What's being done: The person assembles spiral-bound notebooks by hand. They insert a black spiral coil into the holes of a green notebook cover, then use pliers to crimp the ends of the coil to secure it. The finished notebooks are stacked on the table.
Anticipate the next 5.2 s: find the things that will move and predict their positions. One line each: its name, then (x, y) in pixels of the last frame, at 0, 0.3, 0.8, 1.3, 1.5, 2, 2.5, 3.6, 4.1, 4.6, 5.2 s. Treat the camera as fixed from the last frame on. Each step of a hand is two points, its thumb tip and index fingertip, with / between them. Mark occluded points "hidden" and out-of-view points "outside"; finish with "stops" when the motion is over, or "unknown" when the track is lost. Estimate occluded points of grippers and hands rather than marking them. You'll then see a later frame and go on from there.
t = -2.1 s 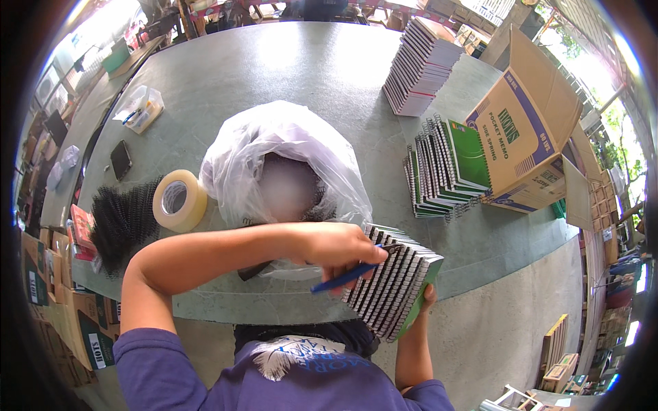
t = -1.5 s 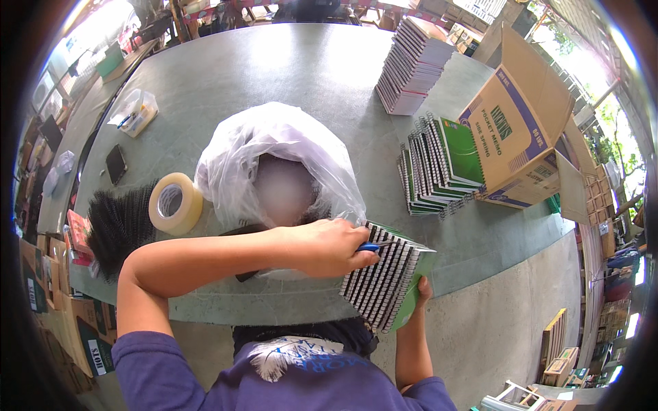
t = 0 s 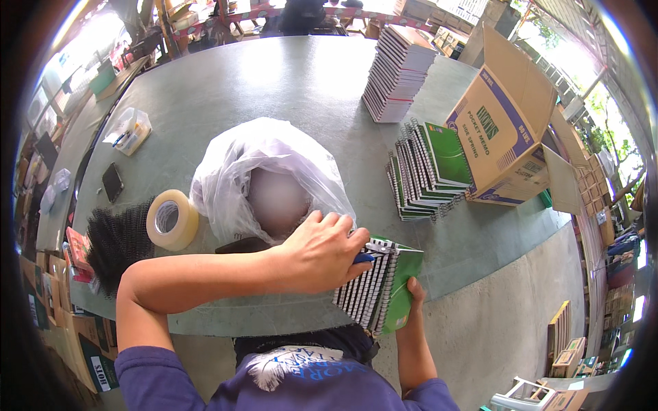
blue-handled pliers: (362, 259) (338, 310) (328, 302) stops
stack of green spiral notebooks: (378, 285) (420, 291) (363, 203) (347, 82) (347, 103) (352, 102) stops
stack of green spiral notebooks: (436, 159) (436, 159) (436, 159) (436, 159) (436, 159) (436, 159) (436, 159) (445, 165) (462, 164) (462, 303) (435, 295)
left hand: (364, 269)/(352, 245) (341, 319)/(341, 294) (346, 157)/(331, 141) (340, 70)/(348, 75) (345, 89)/(342, 91) (340, 77)/(338, 91) (343, 72)/(335, 86) (443, 144)/(418, 152) (467, 149)/(436, 126) (479, 275)/(482, 257) (459, 301)/(474, 259)
right hand: (416, 281)/(384, 262) (458, 293)/(430, 269) (406, 184)/(371, 180) (393, 102)/(375, 108) (373, 130)/(369, 131) (352, 125)/(362, 123) (335, 145)/(346, 135) (467, 145)/(448, 151) (491, 148)/(470, 145) (456, 326)/(466, 304) (407, 319)/(472, 307)

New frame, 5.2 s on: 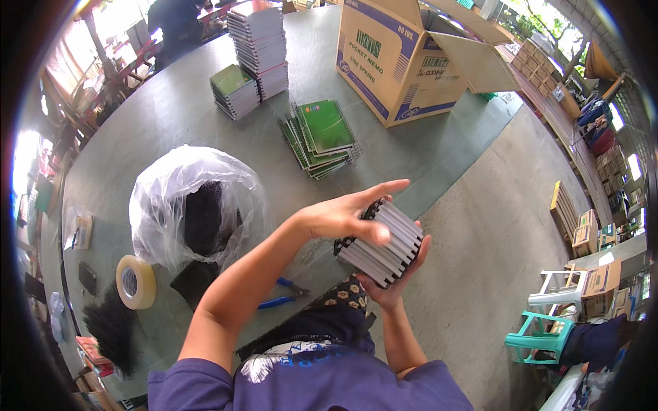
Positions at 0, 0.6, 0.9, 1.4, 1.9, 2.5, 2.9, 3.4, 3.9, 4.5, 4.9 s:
blue-handled pliers: (284, 293) (284, 293) (284, 293) (296, 311) (200, 243) (196, 229) (201, 229) (203, 230) stops
stack of green spiral notebooks: (379, 244) (379, 246) (388, 239) (364, 226) (294, 248) (286, 242) (283, 247) (287, 247) (282, 246) stops
left hand: (389, 245)/(403, 187) (371, 199)/(392, 184) (370, 195)/(383, 209) (274, 317)/(281, 294) (187, 255)/(181, 225) (179, 241)/(180, 223) (184, 242)/(187, 217) (185, 247)/(188, 222) (183, 234)/(184, 215) (189, 242)/(189, 232) (187, 239)/(186, 219)
right hand: (358, 281)/(430, 239) (354, 286)/(424, 237) (388, 274)/(393, 234) (356, 217)/(317, 206) (310, 213)/(281, 215) (309, 208)/(279, 220) (304, 211)/(275, 225) (307, 211)/(278, 224) (300, 212)/(276, 225) (296, 214)/(277, 226) (291, 213)/(274, 225)

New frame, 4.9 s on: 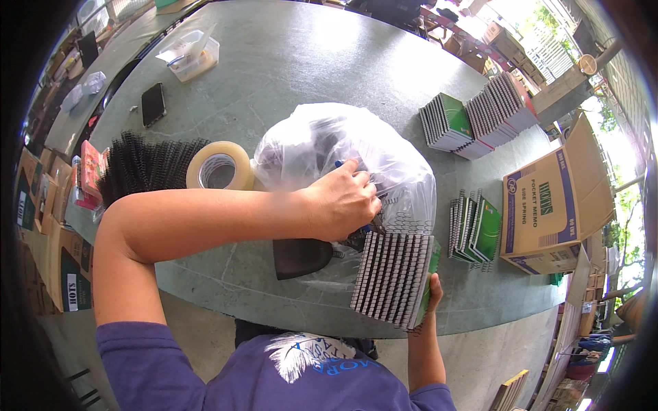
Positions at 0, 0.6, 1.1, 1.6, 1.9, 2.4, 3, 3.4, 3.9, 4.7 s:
blue-handled pliers: (368, 219) (372, 218) (377, 219) (381, 218) (385, 214) (386, 218) (392, 219) (391, 215) (358, 210) (384, 212)
left hand: (347, 214)/(364, 198) (347, 215)/(357, 204) (349, 218)/(362, 203) (353, 215)/(367, 201) (358, 207)/(375, 191) (358, 212)/(374, 199) (367, 210)/(382, 196) (364, 211)/(380, 194) (345, 220)/(342, 202) (389, 238)/(383, 226)

